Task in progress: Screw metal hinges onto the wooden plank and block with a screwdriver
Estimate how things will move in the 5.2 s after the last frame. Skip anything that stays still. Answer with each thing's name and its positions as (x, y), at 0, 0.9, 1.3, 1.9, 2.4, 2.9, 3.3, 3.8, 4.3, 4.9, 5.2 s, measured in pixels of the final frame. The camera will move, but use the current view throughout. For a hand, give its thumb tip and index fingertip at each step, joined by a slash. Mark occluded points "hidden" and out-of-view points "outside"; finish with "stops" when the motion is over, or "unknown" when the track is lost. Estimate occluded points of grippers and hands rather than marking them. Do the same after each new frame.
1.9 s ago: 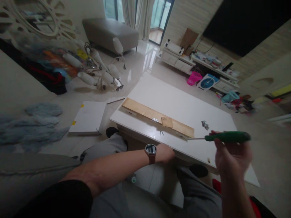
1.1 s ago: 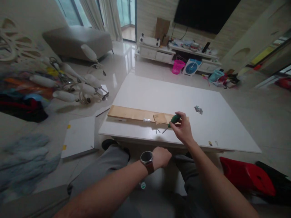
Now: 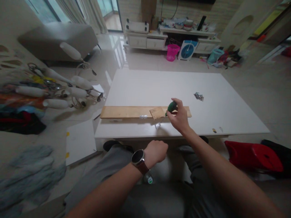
green-handled screwdriver: (170, 110) (172, 110) (173, 110) (169, 111) (172, 111) (179, 110) (184, 111) (181, 110) (174, 110) (174, 110) (173, 108)
small wooden block: (157, 113) (157, 113) (157, 113) (157, 113) (157, 113) (157, 113) (155, 113) (148, 125) (146, 127) (146, 125) (144, 125)
left hand: (164, 152)/(164, 151) (157, 128)/(155, 126) (157, 126)/(155, 127) (158, 128)/(154, 129) (152, 126)/(152, 121) (157, 116)/(155, 119) (154, 115)/(152, 117) (146, 122)/(143, 121) (144, 124)/(141, 119) (144, 124)/(139, 119) (141, 122)/(137, 120)
right hand: (168, 112)/(170, 100) (172, 109)/(180, 95) (172, 108)/(181, 95) (167, 110)/(173, 99) (169, 108)/(178, 98) (175, 108)/(183, 99) (180, 108)/(189, 101) (178, 106)/(186, 100) (171, 107)/(179, 101) (171, 107)/(178, 100) (170, 106)/(178, 96)

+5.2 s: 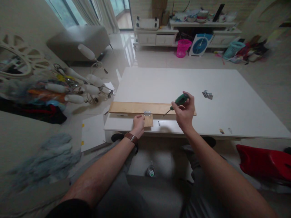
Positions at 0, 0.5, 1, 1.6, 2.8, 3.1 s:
green-handled screwdriver: (176, 105) (167, 102) (161, 102) (160, 103) (155, 101) (152, 102)
right hand: (172, 103)/(182, 93) (163, 102)/(175, 90) (158, 104)/(168, 89) (157, 105)/(165, 91) (153, 104)/(159, 88) (151, 104)/(154, 89)

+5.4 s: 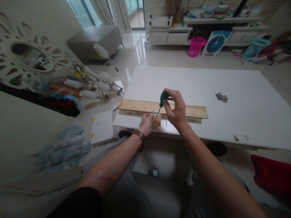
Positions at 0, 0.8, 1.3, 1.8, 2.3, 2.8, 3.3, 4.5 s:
right hand: (166, 101)/(163, 89) (165, 102)/(161, 90) (165, 102)/(160, 91) (164, 102)/(159, 91) (162, 102)/(157, 90) (161, 103)/(157, 92) (162, 102)/(157, 90) (164, 101)/(160, 91)

